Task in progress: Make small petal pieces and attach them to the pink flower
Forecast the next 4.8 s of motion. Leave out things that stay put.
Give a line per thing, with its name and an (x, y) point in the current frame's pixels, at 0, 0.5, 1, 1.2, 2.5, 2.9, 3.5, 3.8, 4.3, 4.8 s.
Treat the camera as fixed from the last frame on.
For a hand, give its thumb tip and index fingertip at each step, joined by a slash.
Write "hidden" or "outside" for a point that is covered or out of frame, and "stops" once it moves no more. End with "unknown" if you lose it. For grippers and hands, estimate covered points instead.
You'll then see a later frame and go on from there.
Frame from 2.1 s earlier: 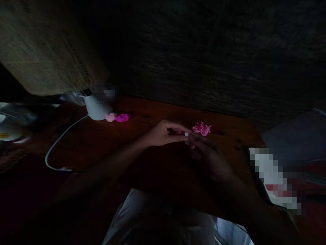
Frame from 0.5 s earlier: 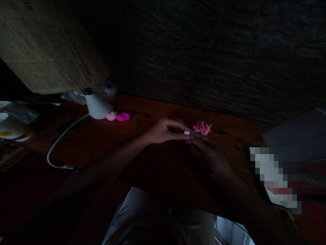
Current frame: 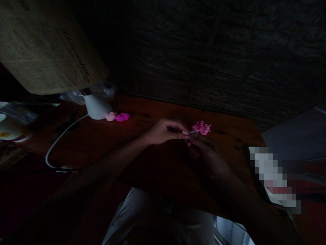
left hand: (189, 139)/(187, 136) (188, 135)/(192, 133) (189, 139)/(194, 135) (188, 136)/(193, 133) (189, 140)/(189, 137) (188, 140)/(191, 134) (188, 141)/(188, 137) (189, 140)/(189, 136) (189, 141)/(193, 135) (189, 135)/(193, 133)

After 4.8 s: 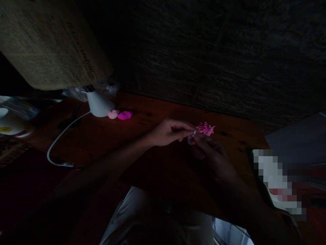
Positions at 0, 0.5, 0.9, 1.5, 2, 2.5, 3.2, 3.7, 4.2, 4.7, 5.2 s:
small pale pink clay piece: (194, 133) (195, 136) (195, 137) (194, 138) (192, 138) (190, 137) (194, 134) (192, 132) (192, 136) (192, 137) (192, 140)
right hand: (194, 137)/(191, 142) (191, 140)/(189, 141) (189, 141)/(188, 142) (191, 141)/(189, 144) (189, 142)/(185, 146) (189, 142)/(187, 141) (190, 140)/(188, 144) (189, 141)/(188, 137) (188, 142)/(187, 140) (190, 142)/(188, 142) (191, 140)/(189, 145)

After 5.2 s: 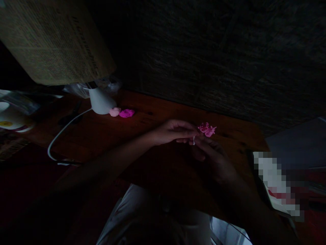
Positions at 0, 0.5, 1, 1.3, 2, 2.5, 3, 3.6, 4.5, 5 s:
small pale pink clay piece: (194, 140) (195, 139) (195, 139) (198, 136) (197, 137) (197, 134) (198, 134) (195, 135) (190, 139) (190, 137)
pale pink petal cluster: hidden hidden (166, 135) (166, 135) (166, 135) hidden hidden (165, 134) (178, 138) (179, 139)
left hand: (198, 136)/(199, 137) (198, 141)/(197, 141) (189, 118)/(191, 116) (175, 128)/(179, 130) (171, 132)/(172, 130) (192, 137)/(196, 134) (194, 141)/(200, 135) (171, 131)/(173, 134) (177, 132)/(178, 135) (187, 138)/(191, 139)
right hand: (194, 139)/(191, 144) (195, 140)/(193, 142) (195, 139)/(190, 133) (198, 137)/(195, 133) (197, 140)/(195, 133) (196, 139)/(196, 132) (196, 138)/(195, 132) (192, 141)/(192, 135) (189, 143)/(187, 139) (189, 141)/(187, 138)

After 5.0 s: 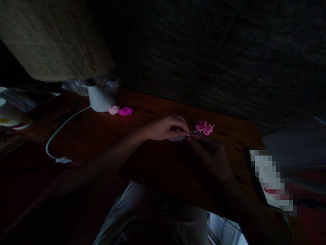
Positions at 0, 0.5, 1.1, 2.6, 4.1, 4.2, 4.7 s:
small pale pink clay piece: (188, 135) (188, 137) hidden hidden (185, 115) stops
left hand: (186, 136)/(190, 137) (184, 139)/(185, 141) (178, 136)/(178, 138) (192, 129)/(194, 124) (191, 119)/(186, 112) (191, 119)/(183, 115) (190, 117)/(188, 111)
right hand: (187, 139)/(186, 136) (188, 141)/(185, 139) (207, 127)/(201, 124) (208, 123)/(198, 131) (203, 123)/(192, 128) (203, 123)/(192, 129) (200, 124)/(191, 133)

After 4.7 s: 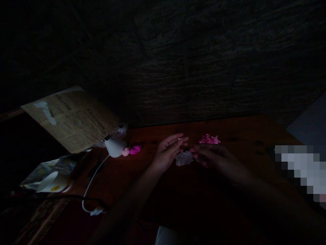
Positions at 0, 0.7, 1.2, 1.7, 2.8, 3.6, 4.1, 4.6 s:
small pale pink clay piece: (179, 140) (180, 139) (179, 143) (184, 148) (191, 154) (189, 150) stops
left hand: (184, 142)/(183, 135) (182, 142)/(180, 133) (183, 146)/(178, 138) (185, 146)/(184, 141) (191, 151)/(195, 156) (189, 148)/(194, 153) (190, 148)/(195, 154) (191, 151)/(193, 155)
right hand: (193, 146)/(192, 155) (193, 148)/(191, 156) (193, 148)/(190, 154) (192, 150)/(189, 151) (190, 152)/(188, 152) (190, 153)/(188, 152) (190, 153)/(187, 150) (190, 152)/(189, 154)

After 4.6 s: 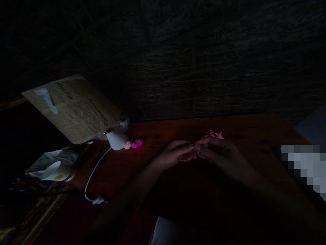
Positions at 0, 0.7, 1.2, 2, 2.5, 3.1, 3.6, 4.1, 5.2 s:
right hand: (194, 147)/(192, 149) (195, 147)/(192, 145) (195, 149)/(191, 148) (194, 149)/(192, 149) (194, 148)/(192, 148) (198, 143)/(195, 139) (198, 149)/(193, 142) (198, 149)/(194, 139) (198, 146)/(196, 138)

